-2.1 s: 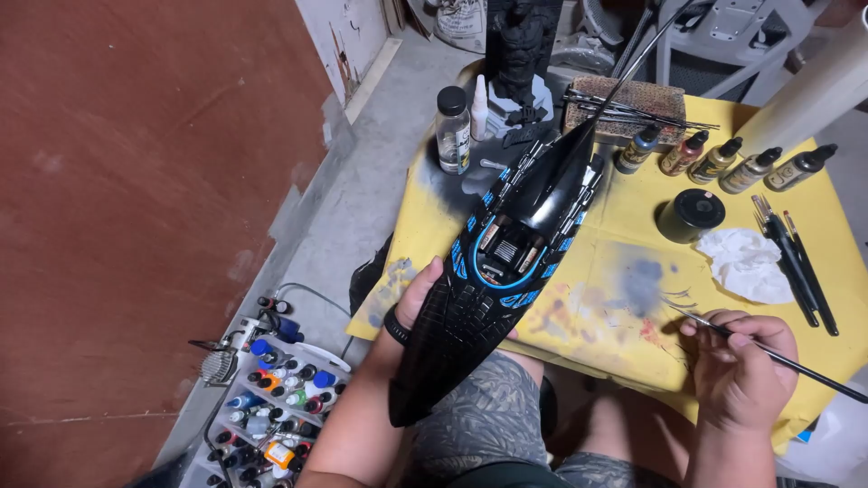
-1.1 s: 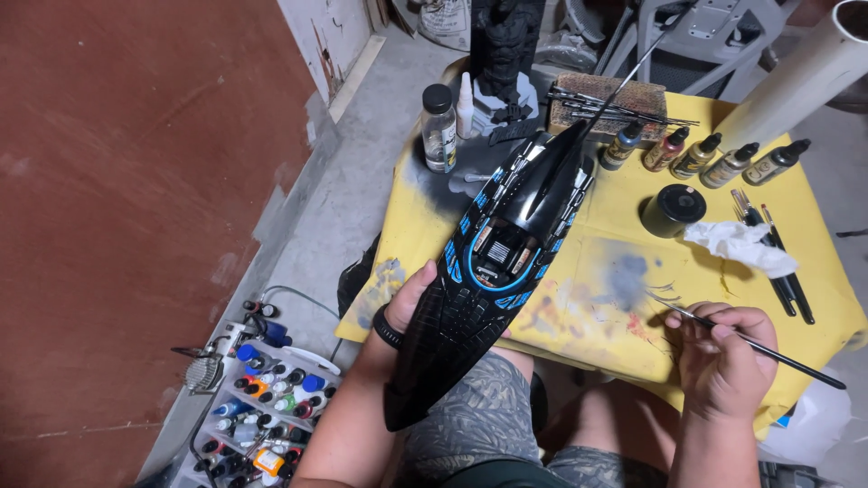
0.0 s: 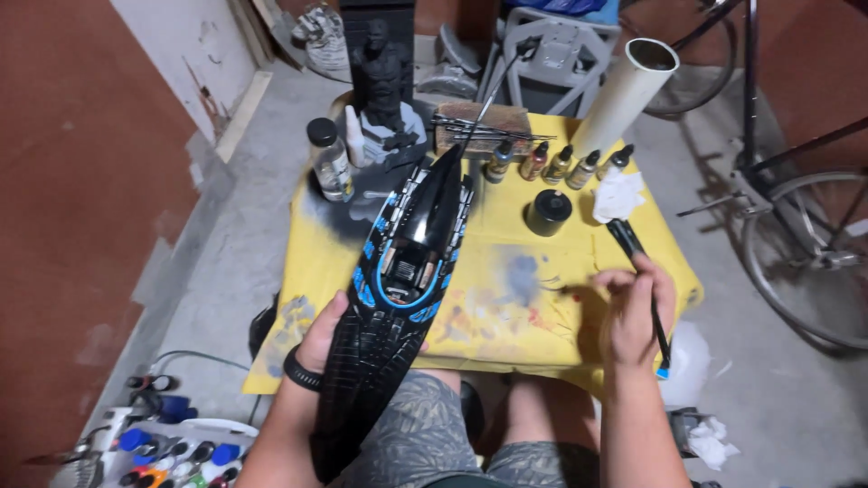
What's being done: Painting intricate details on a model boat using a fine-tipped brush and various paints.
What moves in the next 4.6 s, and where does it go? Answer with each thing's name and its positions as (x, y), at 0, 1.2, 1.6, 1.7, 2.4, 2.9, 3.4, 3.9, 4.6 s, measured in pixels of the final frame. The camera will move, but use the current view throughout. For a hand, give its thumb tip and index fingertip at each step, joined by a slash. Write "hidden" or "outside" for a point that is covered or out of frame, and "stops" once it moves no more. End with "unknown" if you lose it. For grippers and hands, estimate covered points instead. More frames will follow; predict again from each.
black and blue model boat: (400, 291) (388, 295) (383, 288) (383, 287) (409, 321) (447, 364) (464, 380) (475, 363) (467, 310)
fine-tipped black paintbrush: (655, 319) (602, 273) (611, 269) (613, 268) (621, 261) (606, 203) (619, 229) (679, 243) (704, 262)
left hand: (348, 300)/(404, 293) (335, 290)/(397, 291) (331, 284)/(400, 293) (332, 284)/(401, 294) (350, 316)/(416, 318) (379, 352)/(470, 388) (394, 364)/(482, 399) (359, 361)/(450, 374) (275, 352)/(301, 283)
right hand: (647, 276)/(636, 259) (598, 256)/(596, 249) (605, 263)/(619, 248) (601, 264)/(619, 248) (602, 230)/(617, 211) (561, 204)/(554, 174) (562, 207)/(570, 199) (629, 213)/(634, 202) (671, 207)/(683, 218)

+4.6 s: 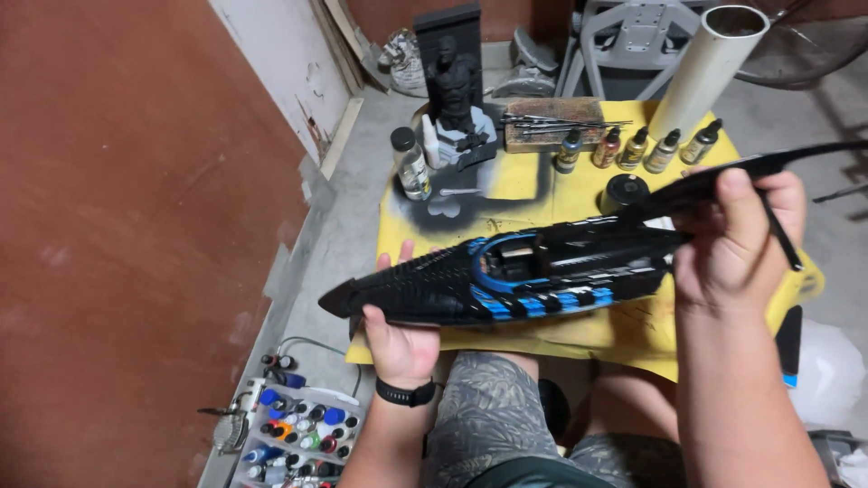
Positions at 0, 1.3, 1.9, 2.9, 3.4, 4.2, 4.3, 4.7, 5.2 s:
black and blue model boat: (522, 278) (440, 248) (427, 250) (433, 259) (460, 256) (463, 251) stops
fine-tipped black paintbrush: (776, 228) (595, 263) (629, 143) (594, 109) (538, 111) (551, 95) (569, 106) (710, 222) (691, 313)
crumpled white tissue: (670, 232) (670, 232) (670, 232) (670, 232) hidden hidden hidden (653, 224) (644, 288)
left hand: (365, 309)/(384, 258) (350, 265)/(395, 243) (307, 296)/(328, 267) (364, 337)/(349, 296) (418, 352)/(389, 309) (438, 356)/(393, 318) (438, 361)/(392, 328) (511, 407)/(515, 397) (642, 296)/(647, 261)
right hand: (733, 173)/(751, 184) (548, 262)/(557, 217) (605, 134)/(614, 123) (559, 117)/(583, 108) (534, 92)/(536, 93) (542, 104)/(558, 91) (557, 111)/(572, 93) (678, 217)/(701, 208) (657, 297)/(676, 288)

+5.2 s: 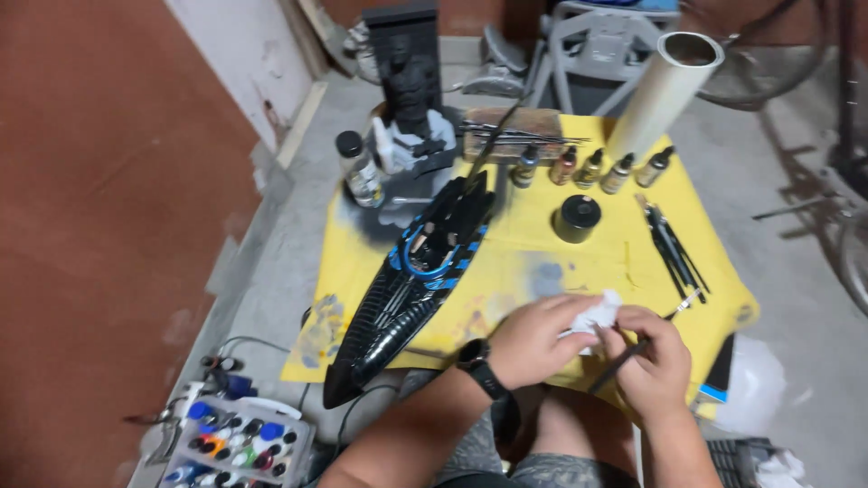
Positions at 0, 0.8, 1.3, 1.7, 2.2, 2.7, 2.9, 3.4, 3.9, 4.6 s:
fine-tipped black paintbrush: (637, 347) (631, 353) (657, 351) (658, 354) (669, 346) (670, 348) (666, 348) (710, 367) (658, 351) (641, 261)
crumpled white tissue: (594, 317) (557, 309) (574, 317) (574, 321) (573, 315) (572, 312) (574, 320) (575, 325) (605, 320) (626, 235)
left hand: (590, 332)/(598, 295) (542, 304)/(559, 282) (563, 318)/(573, 296) (563, 314)/(564, 307) (558, 312)/(558, 303) (565, 314)/(572, 297) (569, 322)/(573, 303) (573, 321)/(571, 315) (593, 321)/(592, 297) (599, 240)/(579, 176)
right hand: (606, 328)/(625, 321) (602, 330)/(601, 321) (623, 329)/(616, 328) (616, 338)/(618, 332) (641, 335)/(642, 332) (646, 336)/(640, 330) (632, 333)/(633, 327) (686, 350)/(682, 342) (632, 326)/(647, 317) (629, 264)/(630, 247)

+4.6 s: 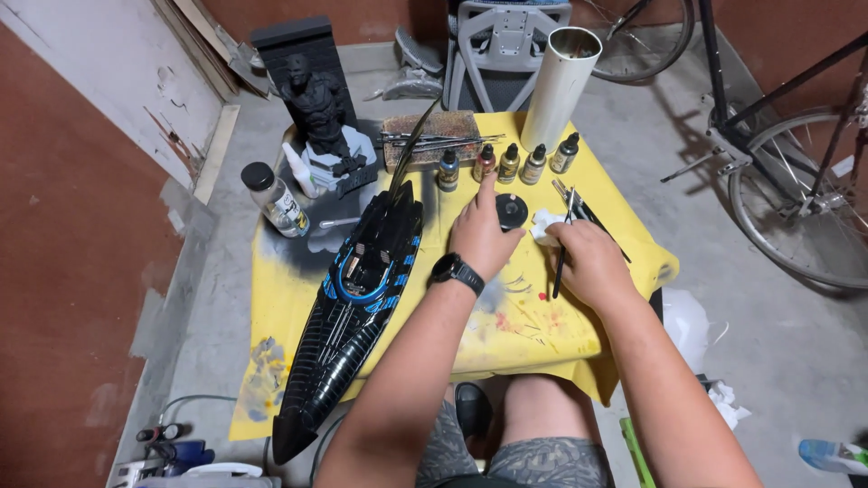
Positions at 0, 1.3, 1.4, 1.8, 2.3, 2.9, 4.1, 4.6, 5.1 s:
fine-tipped black paintbrush: (563, 247) (523, 248) (523, 249) (511, 260) (517, 265) (520, 263) (601, 310) (582, 334) (571, 308)
crumpled white tissue: (547, 224) (493, 237) (493, 239) (488, 243) (491, 246) (493, 252) (540, 297) (545, 303) (543, 271)
round black jar: (509, 213) (488, 257) (489, 257) (490, 261) (485, 260) (486, 257) (482, 263) stops
left hand: (521, 235)/(491, 176) (493, 275)/(470, 222) (493, 275)/(469, 222) (492, 275)/(468, 222) (484, 277)/(470, 226) (496, 275)/(469, 220) (513, 294)/(513, 298) (529, 317)/(520, 319) (490, 296)/(461, 252)
right hand: (553, 251)/(551, 236) (507, 236)/(496, 230) (506, 237)/(492, 231) (504, 265)/(493, 248) (505, 266)/(498, 249) (500, 263)/(504, 255) (554, 303)/(567, 277) (560, 307)/(578, 293) (548, 280)/(551, 262)

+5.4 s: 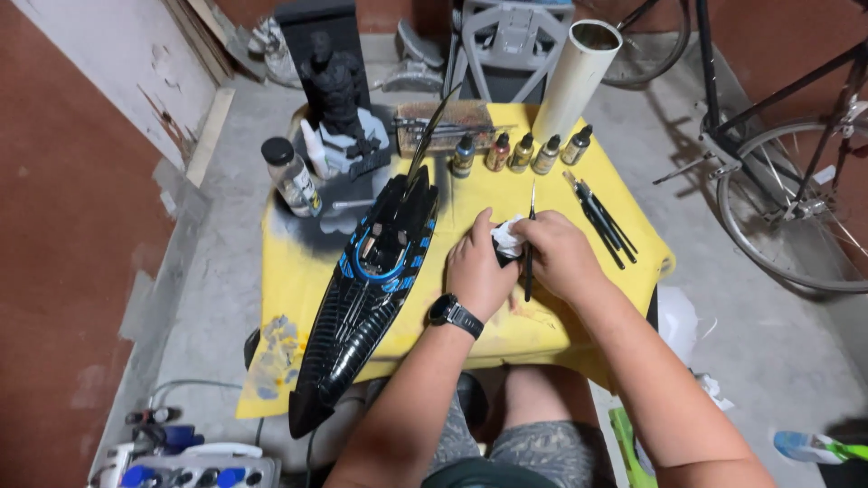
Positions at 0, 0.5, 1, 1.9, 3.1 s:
fine-tipped black paintbrush: (529, 251) (546, 256) (542, 250) (530, 248) (578, 195)
crumpled white tissue: (509, 236) (516, 242) (516, 233) (506, 232) (562, 186)
right hand: (520, 244)/(517, 227) (528, 251)/(525, 244) (529, 242)/(526, 236) (518, 242)/(518, 232) (575, 194)/(578, 172)

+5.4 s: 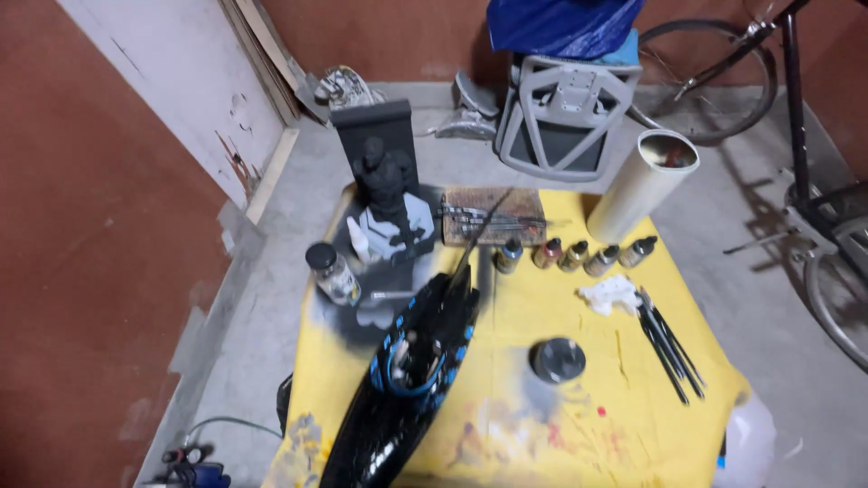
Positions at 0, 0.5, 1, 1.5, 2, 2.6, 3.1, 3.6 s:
fine-tipped black paintbrush: hidden hidden outside (616, 301) (585, 243) outside outside outside
yellow paint dropper bottle: (574, 255) (574, 255) (574, 255) (574, 255) (574, 249) (566, 476) outside outside

